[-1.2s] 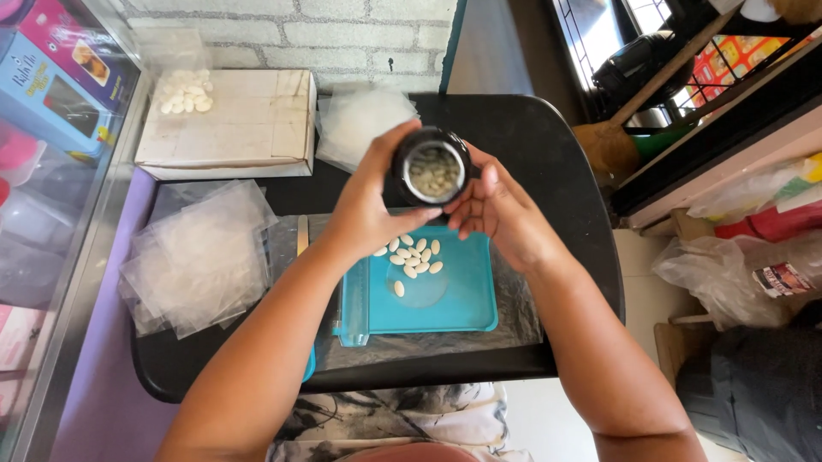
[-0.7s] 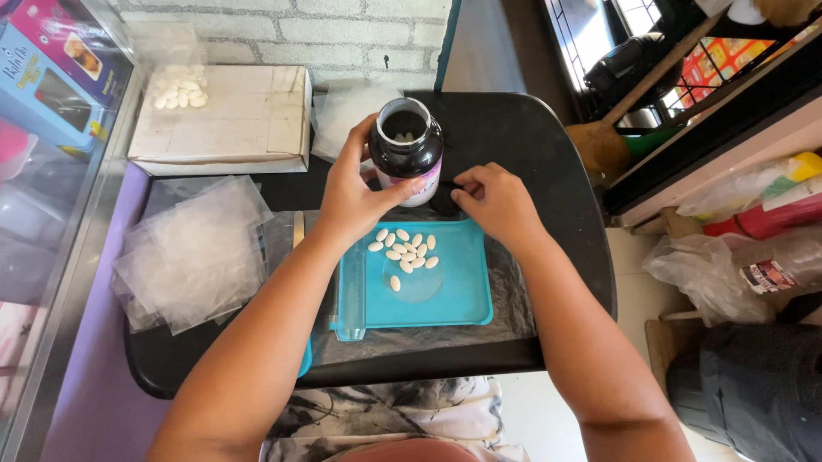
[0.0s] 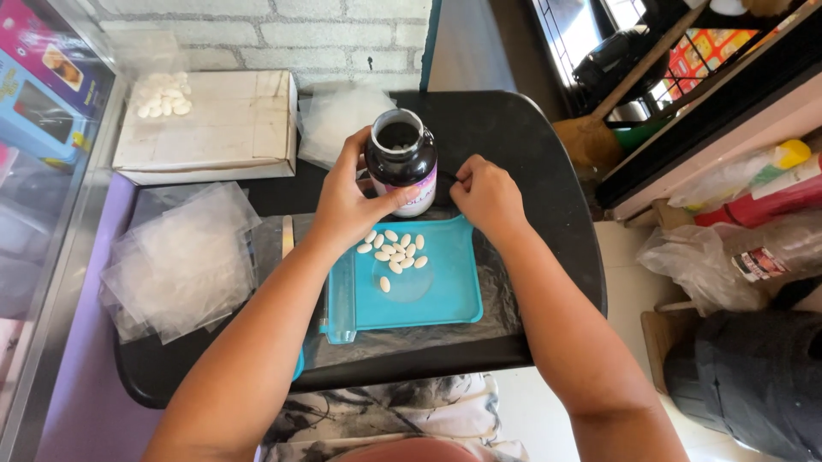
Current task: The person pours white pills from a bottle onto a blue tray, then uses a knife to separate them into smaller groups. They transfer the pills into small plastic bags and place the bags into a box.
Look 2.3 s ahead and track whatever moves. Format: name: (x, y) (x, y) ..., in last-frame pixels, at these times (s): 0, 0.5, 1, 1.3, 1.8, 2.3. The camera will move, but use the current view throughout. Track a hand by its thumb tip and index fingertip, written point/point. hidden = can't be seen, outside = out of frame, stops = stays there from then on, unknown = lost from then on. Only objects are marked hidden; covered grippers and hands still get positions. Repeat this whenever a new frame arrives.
dark pill bottle with pink and white label: (402, 167) (399, 170) (394, 190) (391, 190) stops
black bottle cap: (447, 191) (452, 153) (389, 154) (388, 157) stops
left hand: (417, 193)/(380, 128) (408, 194)/(370, 121) (414, 196)/(353, 107) (413, 200)/(346, 107) stops
right hand: (458, 187)/(464, 178) (470, 149)/(480, 147) (396, 164)/(396, 134) (384, 159)/(377, 123) (387, 165)/(359, 121) (364, 125)/(396, 81)

